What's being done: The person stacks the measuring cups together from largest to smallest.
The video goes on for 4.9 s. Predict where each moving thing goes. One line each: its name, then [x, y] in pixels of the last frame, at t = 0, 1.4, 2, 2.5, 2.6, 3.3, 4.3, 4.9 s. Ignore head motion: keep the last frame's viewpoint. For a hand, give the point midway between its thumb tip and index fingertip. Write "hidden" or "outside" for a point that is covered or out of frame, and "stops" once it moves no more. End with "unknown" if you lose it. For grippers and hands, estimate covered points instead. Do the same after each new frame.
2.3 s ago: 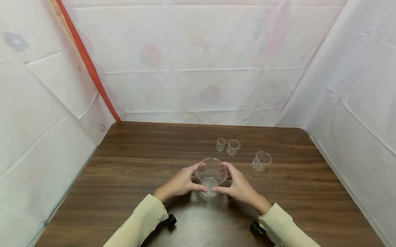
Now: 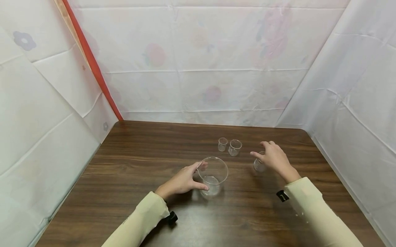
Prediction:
medium clear glass beaker: [260, 163] [261, 162] [261, 161] [260, 157] [259, 156] [255, 151] [245, 151] [236, 150]
right hand: [251, 149] [257, 156] [256, 156] [255, 152] [254, 151] [250, 147] [238, 147] [231, 147]

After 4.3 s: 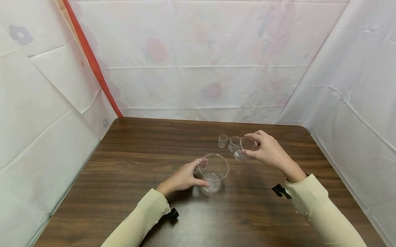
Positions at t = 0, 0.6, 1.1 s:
medium clear glass beaker: [246, 148] [238, 148] [229, 150]
right hand: [239, 144] [232, 144] [223, 147]

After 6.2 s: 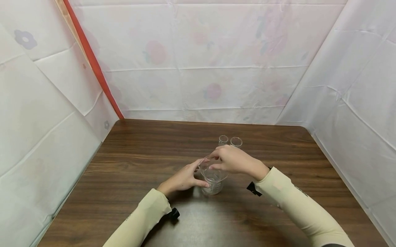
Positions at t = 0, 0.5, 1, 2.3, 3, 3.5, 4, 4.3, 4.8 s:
right hand: [204, 165] [212, 156] [221, 144] [228, 140] [229, 141] [229, 142] [230, 143] [230, 143] [229, 139]

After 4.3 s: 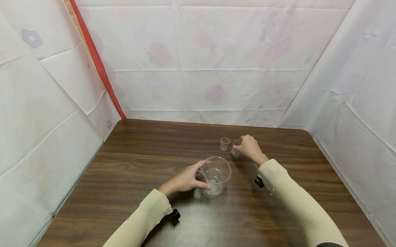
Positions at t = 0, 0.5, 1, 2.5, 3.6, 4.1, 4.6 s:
small clear glass beaker: [237, 148] [237, 146] [235, 144] [231, 140] [227, 142] [225, 145] [223, 148]
right hand: [232, 144] [231, 141] [229, 140] [224, 136] [220, 139] [218, 142] [216, 145]

